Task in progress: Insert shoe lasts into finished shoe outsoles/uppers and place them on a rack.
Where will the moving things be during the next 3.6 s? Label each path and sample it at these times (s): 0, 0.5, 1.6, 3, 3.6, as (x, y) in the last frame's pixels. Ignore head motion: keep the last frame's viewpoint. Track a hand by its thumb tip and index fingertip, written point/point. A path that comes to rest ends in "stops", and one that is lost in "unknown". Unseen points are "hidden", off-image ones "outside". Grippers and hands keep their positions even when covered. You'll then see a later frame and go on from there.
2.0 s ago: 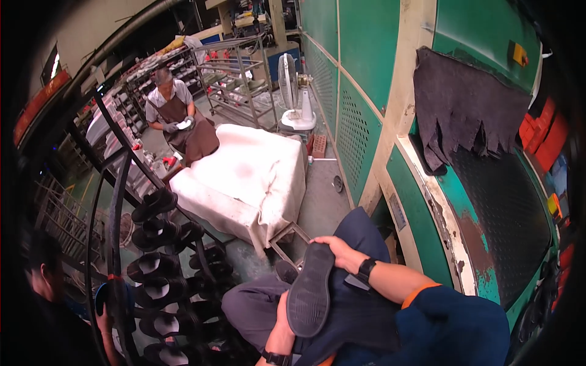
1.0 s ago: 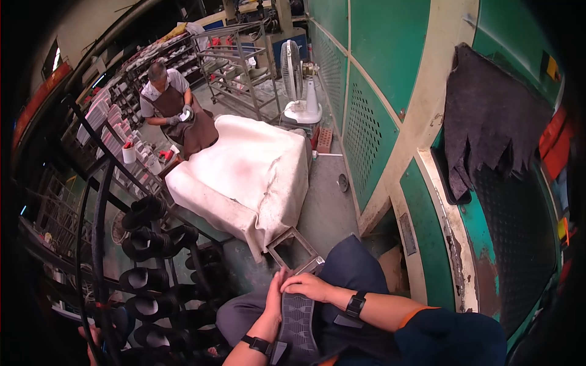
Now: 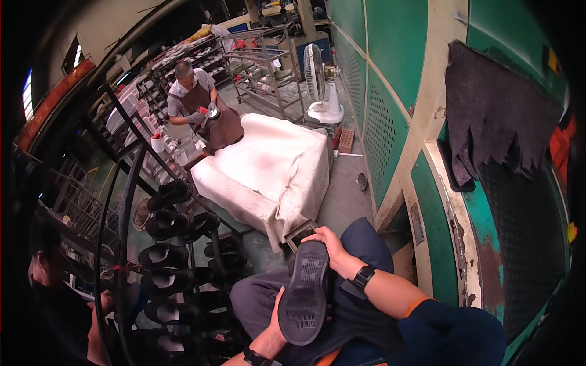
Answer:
black leather shoe: (305, 293) (301, 308) (306, 309) (160, 302) hidden
left hand: (285, 287)/(316, 287) (274, 307)/(320, 306) (285, 325)/(309, 311) (265, 335)/(258, 344) unknown
right hand: (316, 234)/(302, 244) (307, 248)/(294, 254) (312, 240)/(309, 235) (253, 357)/(189, 282) (310, 236)/(292, 234)

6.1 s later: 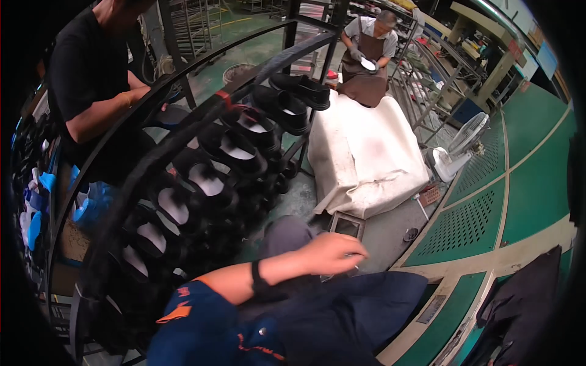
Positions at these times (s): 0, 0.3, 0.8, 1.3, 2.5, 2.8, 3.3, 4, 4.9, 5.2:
black leather shoe: hidden hidden (348, 291) (343, 292) (328, 296) (332, 299) (362, 282) (347, 277) (334, 283) (339, 231)
left hand: (355, 261)/(361, 257) (413, 335)/(438, 313) (340, 276)/(357, 291) (336, 284)/(342, 294) (361, 255)/(366, 261) (366, 260)/(372, 266) (352, 263)/(374, 254) (334, 266)/(353, 273) (308, 309)/(329, 270) (291, 289)/(327, 238)

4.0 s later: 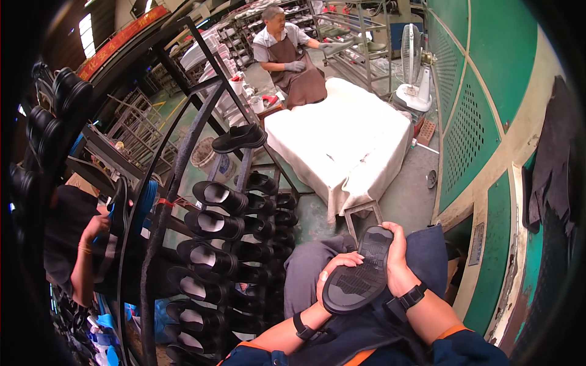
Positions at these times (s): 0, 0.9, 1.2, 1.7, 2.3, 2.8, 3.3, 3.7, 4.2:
black leather shoe: (360, 271) (354, 282) (289, 246) (308, 287) (277, 246) (128, 243) hidden hidden hidden
olive green shoe last: hidden hidden (361, 244) (328, 161) (328, 161) (328, 161) hidden hidden hidden
left hand: (328, 272)/(355, 267) (318, 321)/(333, 276) (268, 313)/(291, 256) (292, 318)/(249, 282) (328, 319)/(321, 316) (158, 259)/(148, 262) (147, 235)/(115, 234) (297, 253)/(297, 240) (313, 252)/(311, 244)
right hand: (391, 225)/(383, 224) (388, 225)/(378, 230) (390, 254)/(365, 244) (336, 241)/(312, 258) (321, 263)/(308, 219) (303, 240)/(291, 233) (343, 198)/(330, 192) (565, 140)/(559, 136) unknown

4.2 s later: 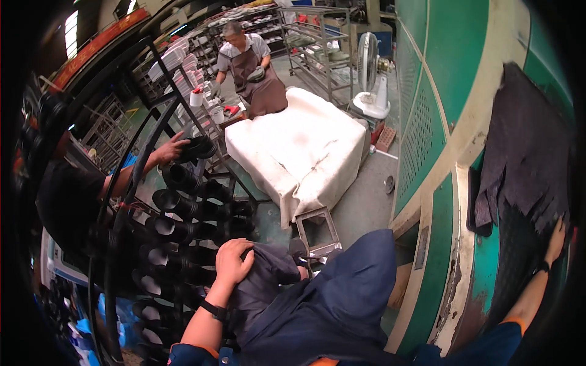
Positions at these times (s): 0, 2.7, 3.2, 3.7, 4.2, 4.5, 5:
black leather shoe: hidden (451, 292) (308, 284) (304, 293) (314, 290) (316, 293) (300, 288)
left hand: (252, 253)/(250, 247) (294, 325)/(390, 241) (291, 277)/(310, 275) (314, 246)/(324, 247) (315, 252)/(325, 248) (315, 258)/(320, 248) (302, 245)/(320, 250)

